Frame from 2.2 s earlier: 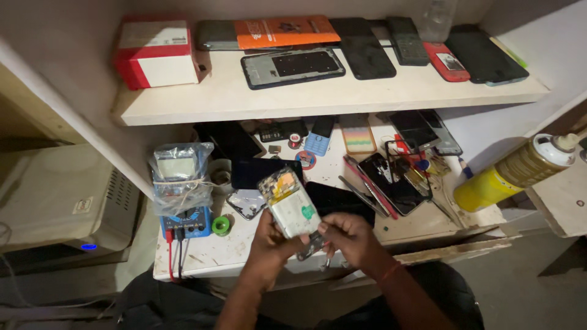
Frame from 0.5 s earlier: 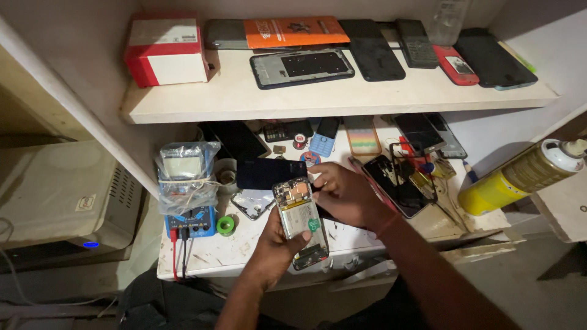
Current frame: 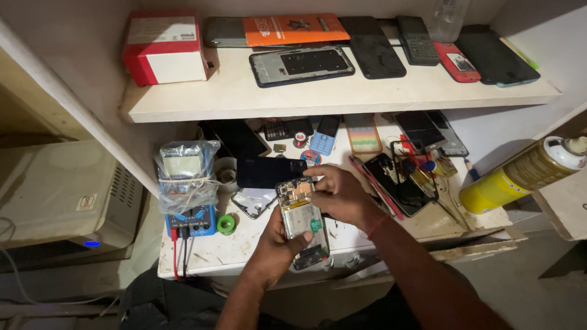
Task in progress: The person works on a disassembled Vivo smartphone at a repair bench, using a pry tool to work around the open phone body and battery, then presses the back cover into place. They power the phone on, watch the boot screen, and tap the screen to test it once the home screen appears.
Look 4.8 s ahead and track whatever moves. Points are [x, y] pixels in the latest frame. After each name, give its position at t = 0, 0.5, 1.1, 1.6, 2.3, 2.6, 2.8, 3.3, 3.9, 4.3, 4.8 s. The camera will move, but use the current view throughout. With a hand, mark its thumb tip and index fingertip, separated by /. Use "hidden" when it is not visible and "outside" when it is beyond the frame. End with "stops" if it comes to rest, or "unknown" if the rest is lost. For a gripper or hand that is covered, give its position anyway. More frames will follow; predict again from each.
Vivo smartphone with open back: [304, 223] [301, 223] [289, 215] [299, 217] [282, 220] [296, 223] [290, 224] [298, 211] stops
left hand: [311, 235]/[301, 201] [310, 235]/[299, 200] [298, 225]/[284, 197] [280, 210]/[299, 201] [250, 201]/[280, 195] [269, 200]/[277, 195] [268, 200]/[268, 193] [281, 193]/[275, 184] [288, 193]/[284, 183] stops
right hand: [310, 199]/[308, 175] [308, 197]/[302, 177] [318, 241]/[313, 243] [331, 242]/[328, 245] [303, 269]/[311, 236] [310, 254]/[311, 249] [309, 258]/[310, 254] [316, 213]/[308, 209] [310, 209]/[307, 211] [310, 209]/[313, 216] [312, 211]/[315, 215]

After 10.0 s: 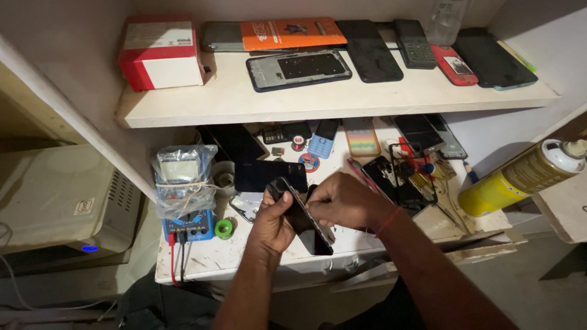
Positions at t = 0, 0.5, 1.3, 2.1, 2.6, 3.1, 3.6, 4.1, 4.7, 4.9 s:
Vivo smartphone with open back: [299, 216] [297, 211] [307, 191] [308, 185] [300, 206] [280, 208] [279, 209] [283, 205] [312, 189] [313, 192]
left hand: [289, 194]/[284, 184] [283, 190]/[278, 180] [293, 195]/[298, 179] [307, 206]/[298, 175] [308, 208]/[291, 180] [282, 208]/[295, 183] [282, 207]/[297, 187] [298, 198]/[295, 188] [296, 192]/[308, 188] [297, 198]/[305, 185]
right hand: [311, 209]/[317, 220] [320, 255]/[325, 226] [328, 217]/[330, 221] [339, 208]/[330, 212] [319, 233]/[318, 220] [305, 245]/[313, 228] [311, 239]/[312, 226] [310, 237]/[318, 219] [327, 214]/[324, 211] [328, 219]/[325, 219]

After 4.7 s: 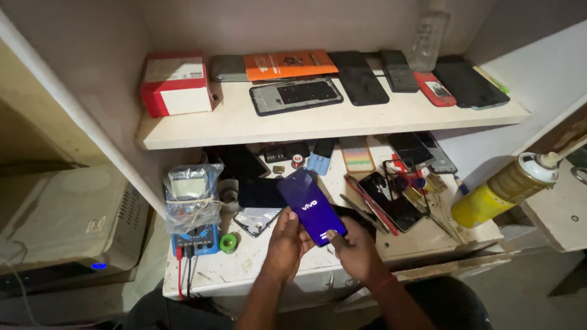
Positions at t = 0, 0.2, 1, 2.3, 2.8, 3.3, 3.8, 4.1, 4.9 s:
left hand: [296, 210]/[308, 206] [297, 216]/[305, 204] [293, 217]/[301, 203] [239, 245]/[237, 214] [188, 235]/[180, 192] [176, 200]/[159, 138] [241, 246]/[219, 203] [292, 223]/[282, 206] [310, 217]/[309, 196]
right hand: [326, 231]/[324, 229] [328, 236]/[325, 237] [322, 237]/[319, 238] [316, 238]/[315, 235] [320, 240]/[317, 235] [319, 239]/[316, 233] [315, 239]/[312, 233] [319, 238]/[315, 231] [310, 234]/[306, 227]

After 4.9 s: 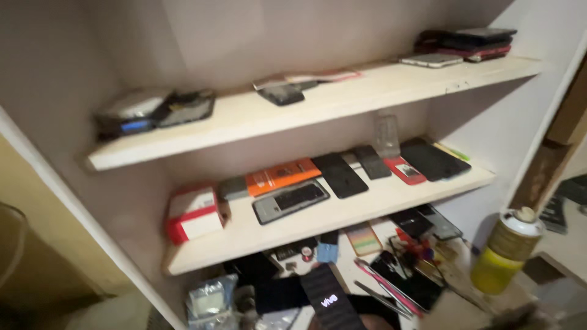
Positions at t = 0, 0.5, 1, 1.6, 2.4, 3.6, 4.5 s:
left hand: [333, 315]/[327, 291] outside/[324, 307] outside/[325, 309] outside/[327, 309] outside/[327, 309] [332, 319]/[331, 288] outside/[324, 304]
right hand: outside/[332, 328] outside outside outside outside outside/[325, 323] outside

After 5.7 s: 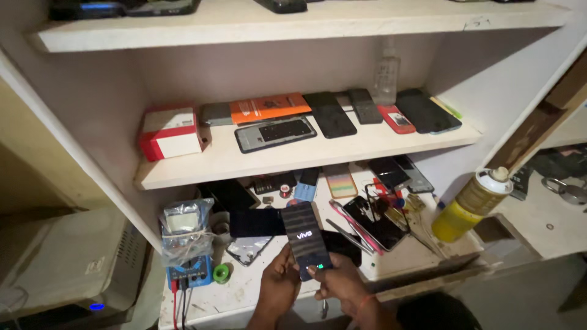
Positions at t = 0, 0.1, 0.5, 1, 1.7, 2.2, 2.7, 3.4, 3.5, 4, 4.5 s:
left hand: [300, 267]/[300, 241] [299, 269]/[300, 241] [302, 278]/[300, 243] [309, 283]/[304, 242] stops

